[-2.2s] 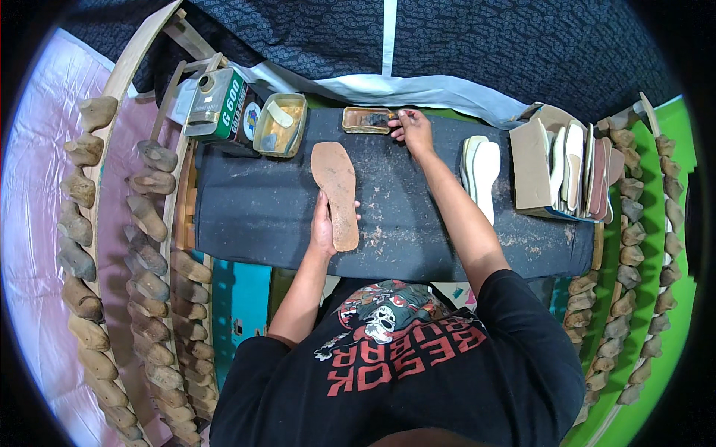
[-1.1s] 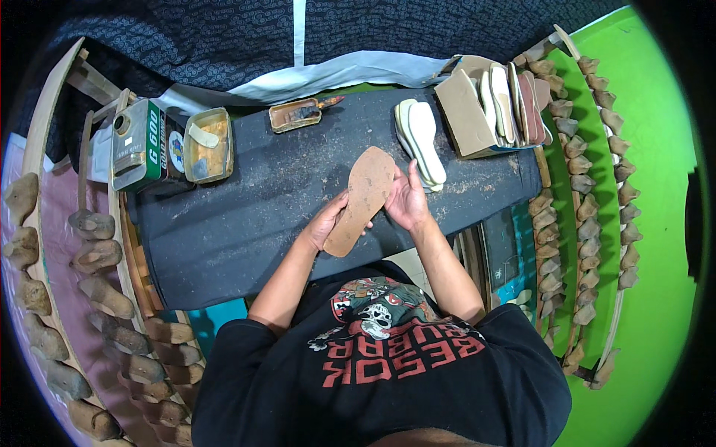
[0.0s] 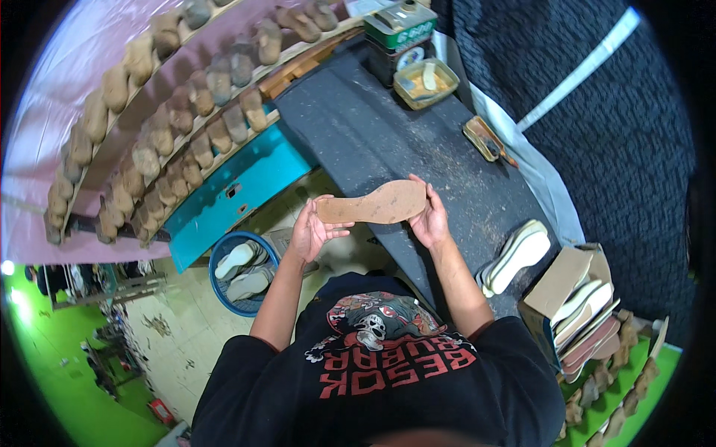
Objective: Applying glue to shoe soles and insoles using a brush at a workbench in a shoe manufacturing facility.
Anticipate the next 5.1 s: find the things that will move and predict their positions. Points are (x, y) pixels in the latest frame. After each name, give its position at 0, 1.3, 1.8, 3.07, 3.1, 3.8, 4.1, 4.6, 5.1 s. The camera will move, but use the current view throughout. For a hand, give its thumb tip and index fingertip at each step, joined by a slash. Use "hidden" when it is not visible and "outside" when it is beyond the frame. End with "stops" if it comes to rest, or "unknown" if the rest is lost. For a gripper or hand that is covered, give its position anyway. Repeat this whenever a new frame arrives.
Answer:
shoe sole, tan on one side and gray on the other: (373, 207) (262, 278) (255, 294) (259, 291) (259, 291) (261, 290) (261, 290) (262, 288) (262, 283)
left hand: (309, 198)/(334, 197) (229, 291)/(238, 287) (226, 313)/(235, 308) (250, 302)/(240, 293) (251, 301)/(238, 292) (258, 303)/(254, 290) (259, 299)/(254, 289) (257, 296)/(255, 288) (264, 303)/(256, 286)
right hand: (431, 184)/(410, 175) (285, 242)/(282, 250) (267, 264)/(270, 272) (276, 295)/(270, 282) (277, 294)/(271, 282) (275, 293)/(269, 288) (275, 289)/(262, 283) (275, 287)/(264, 280) (283, 285)/(283, 271)

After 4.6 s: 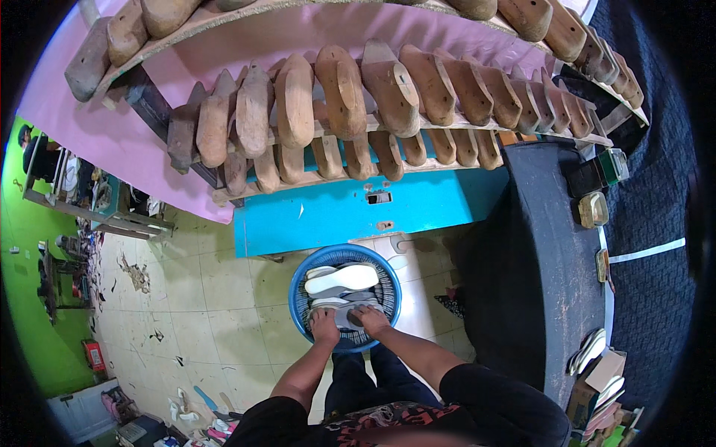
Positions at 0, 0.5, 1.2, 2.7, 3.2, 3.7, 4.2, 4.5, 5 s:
left hand: (333, 324)/(333, 313) (339, 334)/(333, 311) (343, 317)/(347, 306) (542, 349)/(543, 349) (565, 354)/(572, 349) (565, 353)/(568, 353) (585, 344)/(577, 345) (583, 341)/(577, 344) (580, 341)/(577, 342)
right hand: (365, 322)/(351, 310) (384, 326)/(385, 310) (397, 343)/(403, 328) (548, 377)/(548, 372) (560, 373)/(563, 375) (562, 367)/(565, 371) (568, 366)/(574, 365) (564, 360)/(571, 359) (580, 357)/(581, 357)

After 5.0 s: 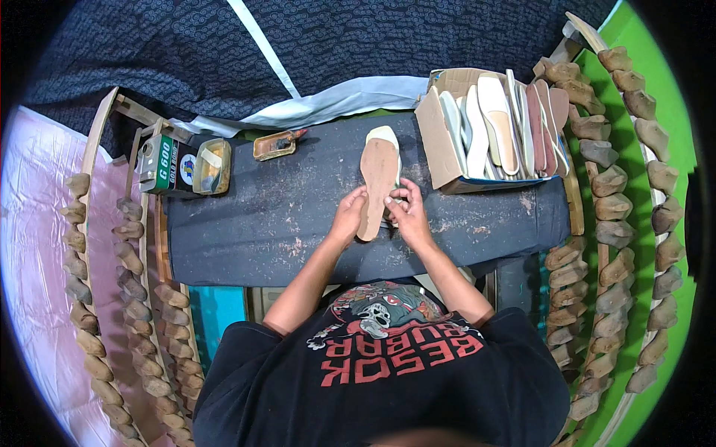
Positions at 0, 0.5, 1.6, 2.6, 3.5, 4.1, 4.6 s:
shoe sole, tan on one side and white on the other: (377, 188) (372, 204) (274, 210) (284, 178) (288, 181) (287, 182) (260, 192)
glue brush with orange handle: (289, 140) (289, 140) (287, 137) (249, 122) (261, 166) (246, 149) (264, 129)
left hand: (365, 194)/(374, 188) (358, 204)/(368, 196) (267, 212)/(295, 206) (274, 180)/(299, 174) (278, 184)/(299, 175) (279, 185)/(297, 171) (252, 197)/(266, 184)
right hand: (386, 201)/(400, 181) (381, 212)/(399, 179) (296, 123)/(301, 121) (274, 111)/(272, 102) (292, 165)/(279, 159) (278, 147)/(264, 139) (281, 120)/(282, 115)

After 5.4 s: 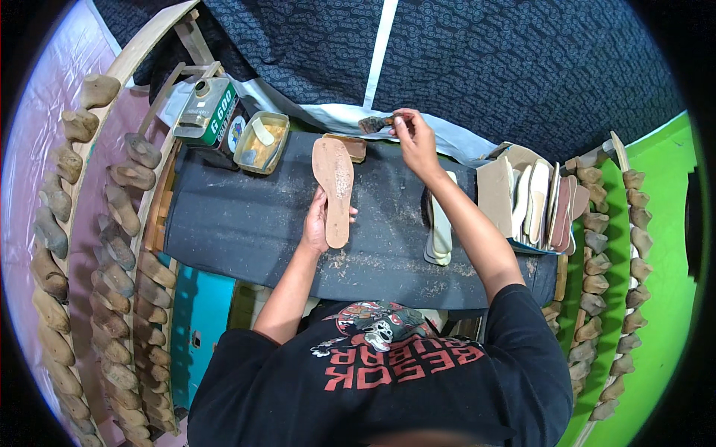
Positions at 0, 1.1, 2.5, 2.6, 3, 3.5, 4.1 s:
shoe sole, tan on one side and white on the other: (337, 191) (379, 198) (348, 211) (341, 211) (326, 217) (336, 195) (377, 183)
glue brush with orange handle: (384, 122) (410, 160) (365, 189) (358, 160) (350, 139) (370, 114) (390, 159)
left hand: (322, 192)/(334, 177) (368, 198)/(378, 183) (336, 214)/(338, 196) (328, 215)/(332, 195) (312, 220)/(321, 202) (321, 196)/(331, 178) (365, 181)/(373, 162)
right hand: (397, 120)/(396, 116) (412, 169)/(414, 157) (371, 197)/(365, 184) (370, 160)/(366, 149) (348, 136)/(351, 132) (387, 106)/(382, 103) (394, 165)/(394, 150)

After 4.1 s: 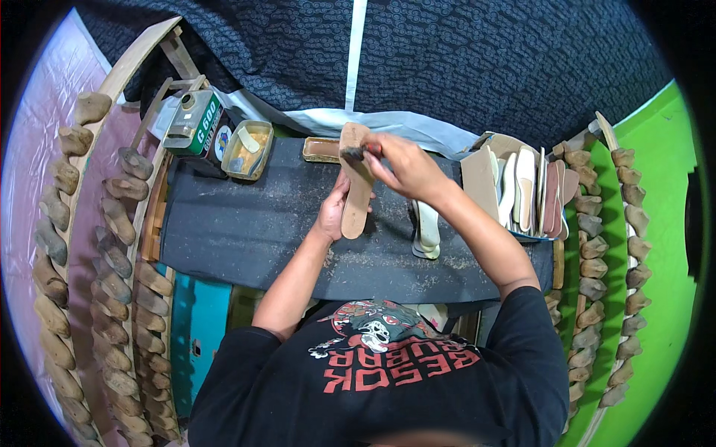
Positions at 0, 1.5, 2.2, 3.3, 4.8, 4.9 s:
shoe sole, tan on one side and white on the other: (359, 181) (359, 175) (300, 179) (337, 164) (358, 166) (362, 164)
glue brush with orange handle: (366, 154) (383, 181) (361, 134) (363, 156) (369, 216) (373, 202)
left hand: (347, 179)/(355, 161) (345, 173)/(355, 153) (286, 182)/(294, 165) (324, 160)/(332, 144) (344, 158)/(355, 145) (349, 159)/(361, 145)
right hand: (369, 159)/(368, 145) (389, 191)/(387, 178) (373, 125)/(371, 125) (369, 157)/(369, 144) (376, 213)/(373, 203) (375, 210)/(378, 199)

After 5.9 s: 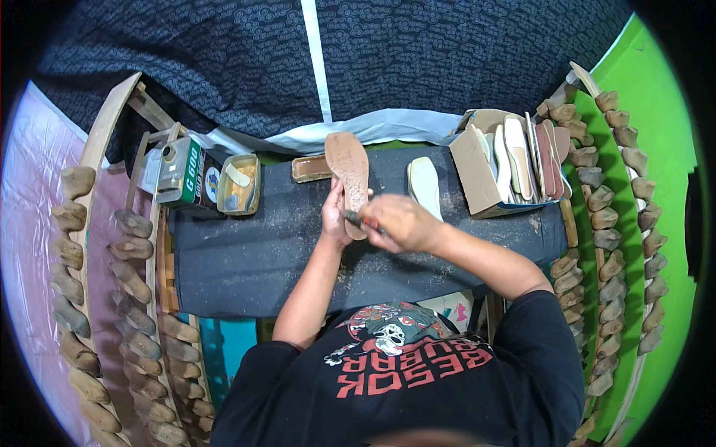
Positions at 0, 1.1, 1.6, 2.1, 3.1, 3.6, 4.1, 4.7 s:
shoe sole, tan on one side and white on the other: (354, 183) (374, 185) (369, 188) (362, 187) (295, 204) (319, 176) (347, 161) (363, 167)
glue brush with orange handle: (367, 221) (392, 198) (395, 187) (390, 224) (337, 162) (355, 172) (371, 199) (382, 167)
left hand: (340, 183)/(348, 166) (360, 183)/(366, 165) (352, 185)/(357, 167) (348, 184)/(354, 168) (282, 206)/(287, 192) (303, 175)/(313, 161) (332, 158)/(349, 150) (351, 163)/(362, 149)
right hand: (369, 232)/(369, 220) (396, 209)/(397, 195) (399, 193)/(398, 180) (393, 234)/(389, 219) (338, 161)/(338, 154) (372, 171)/(369, 156) (376, 199)/(374, 188) (384, 161)/(388, 153)

